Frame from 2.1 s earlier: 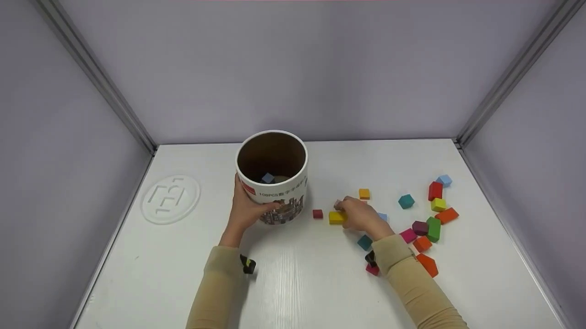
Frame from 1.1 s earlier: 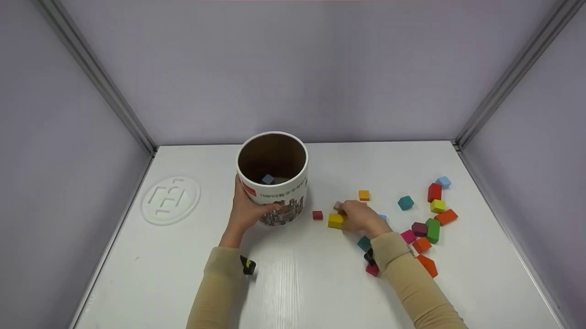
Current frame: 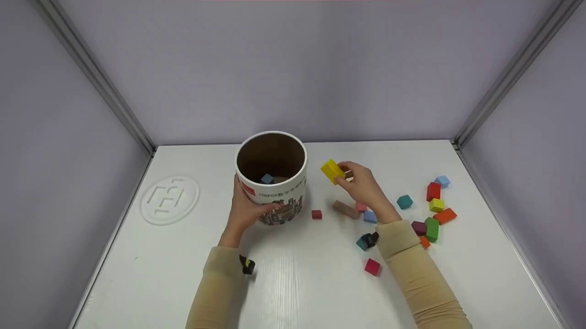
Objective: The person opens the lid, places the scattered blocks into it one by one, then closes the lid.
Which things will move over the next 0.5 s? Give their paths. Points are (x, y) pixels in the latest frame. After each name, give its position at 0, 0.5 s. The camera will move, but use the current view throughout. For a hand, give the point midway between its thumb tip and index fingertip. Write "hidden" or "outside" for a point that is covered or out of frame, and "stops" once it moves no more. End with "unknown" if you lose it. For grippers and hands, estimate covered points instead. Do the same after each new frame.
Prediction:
yellow rectangular block: (333, 172) (310, 148)
right hand: (334, 173) (313, 151)

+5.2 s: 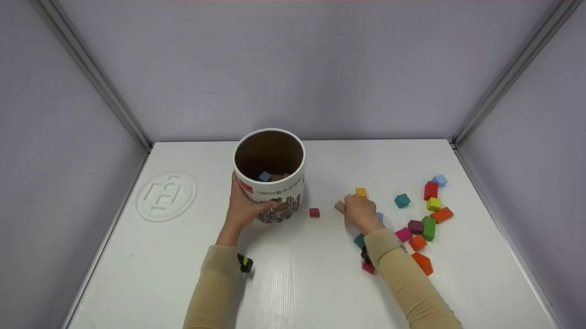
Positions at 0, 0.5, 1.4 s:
long natural wood block: (341, 207) (342, 194) (305, 153)
right hand: (343, 210) (339, 193) (306, 154)

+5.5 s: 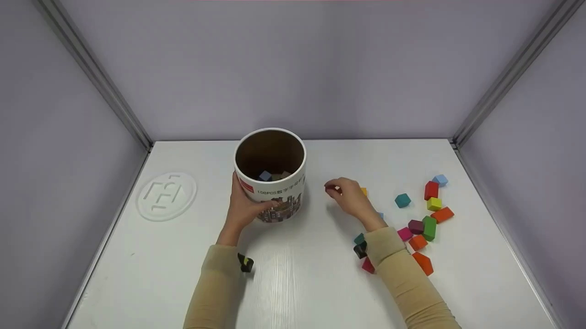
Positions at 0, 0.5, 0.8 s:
small red cube: (331, 187) (321, 159) (305, 150)
right hand: (324, 189) (316, 159) (303, 152)

